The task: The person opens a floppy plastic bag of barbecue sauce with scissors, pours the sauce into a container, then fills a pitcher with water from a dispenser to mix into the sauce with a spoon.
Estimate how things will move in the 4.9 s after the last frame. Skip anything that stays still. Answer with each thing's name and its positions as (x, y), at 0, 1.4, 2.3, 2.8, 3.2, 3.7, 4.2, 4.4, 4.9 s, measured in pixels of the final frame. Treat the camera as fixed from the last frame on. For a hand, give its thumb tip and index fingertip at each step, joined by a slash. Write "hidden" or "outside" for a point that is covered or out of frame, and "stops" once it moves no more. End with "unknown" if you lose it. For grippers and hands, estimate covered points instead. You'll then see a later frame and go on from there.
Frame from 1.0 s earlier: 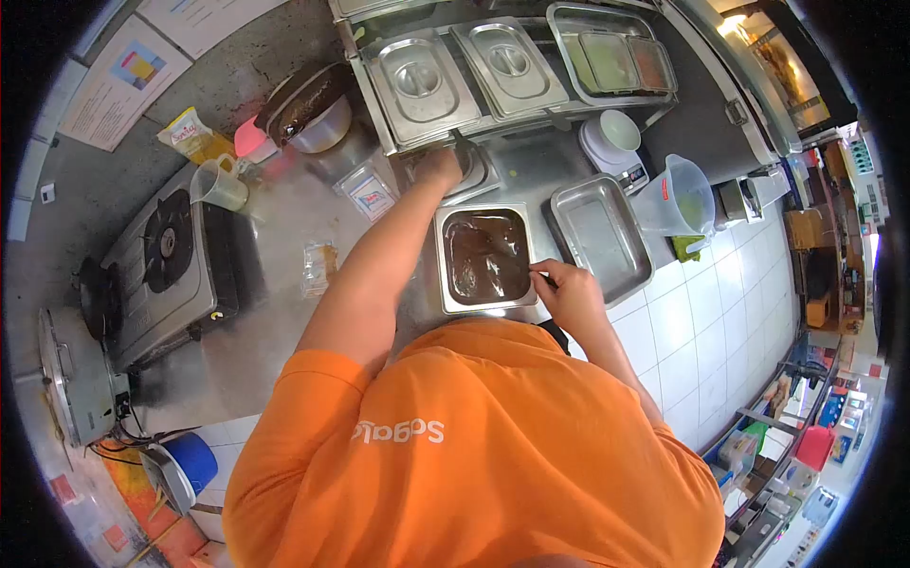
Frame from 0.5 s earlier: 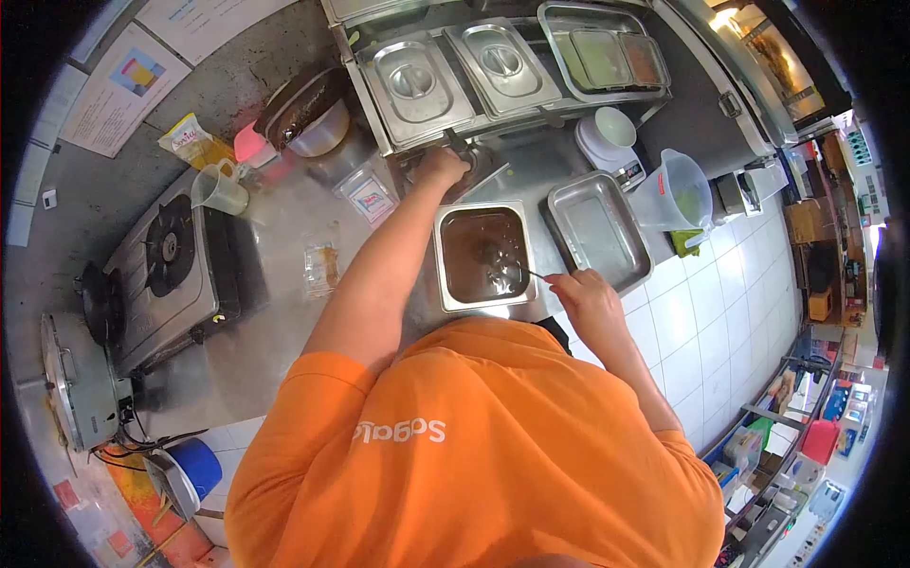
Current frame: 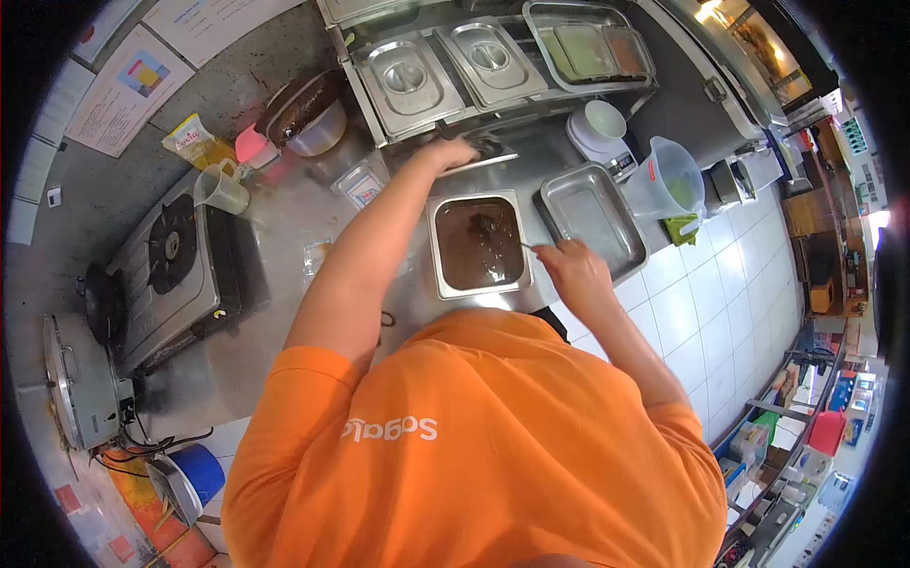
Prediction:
square steel lid: (462, 156) (307, 282) (304, 291) (304, 292) (309, 295) (310, 298) (312, 296) (317, 293) (388, 266)
metal spoon: (509, 239) (497, 253) (504, 239) (502, 249) (496, 227) (494, 235) (495, 236) (510, 250) (501, 246)
left hand: (476, 159)/(463, 156) (307, 301)/(308, 294) (304, 310)/(306, 301) (304, 311)/(306, 303) (308, 314)/(311, 306) (311, 319)/(313, 310) (313, 315)/(316, 308) (320, 312)/(322, 305) (387, 284)/(386, 274)
right hand: (553, 265)/(545, 254) (534, 259)/(531, 258) (520, 242)/(517, 239) (518, 243)/(519, 240) (519, 242)/(518, 238) (511, 240)/(511, 238) (514, 236)/(515, 233) (522, 255)/(519, 251) (547, 268)/(540, 260)

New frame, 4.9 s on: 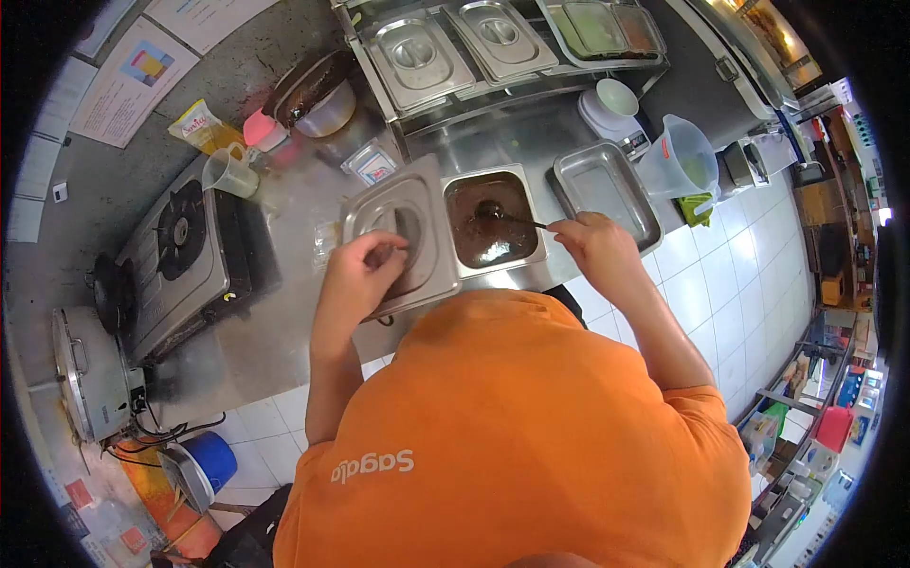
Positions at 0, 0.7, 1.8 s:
square steel lid: (400, 239) (492, 209) (533, 203)
metal spoon: (515, 219) (541, 260) hidden
square steel sauce container: (492, 220) (492, 220) (533, 216)
left hand: (399, 257)/(397, 247) (504, 219)/(496, 211) (502, 216)/(500, 203)
right hand: (562, 240)/(555, 233) (573, 241)/(575, 224) (584, 199)/(578, 191)

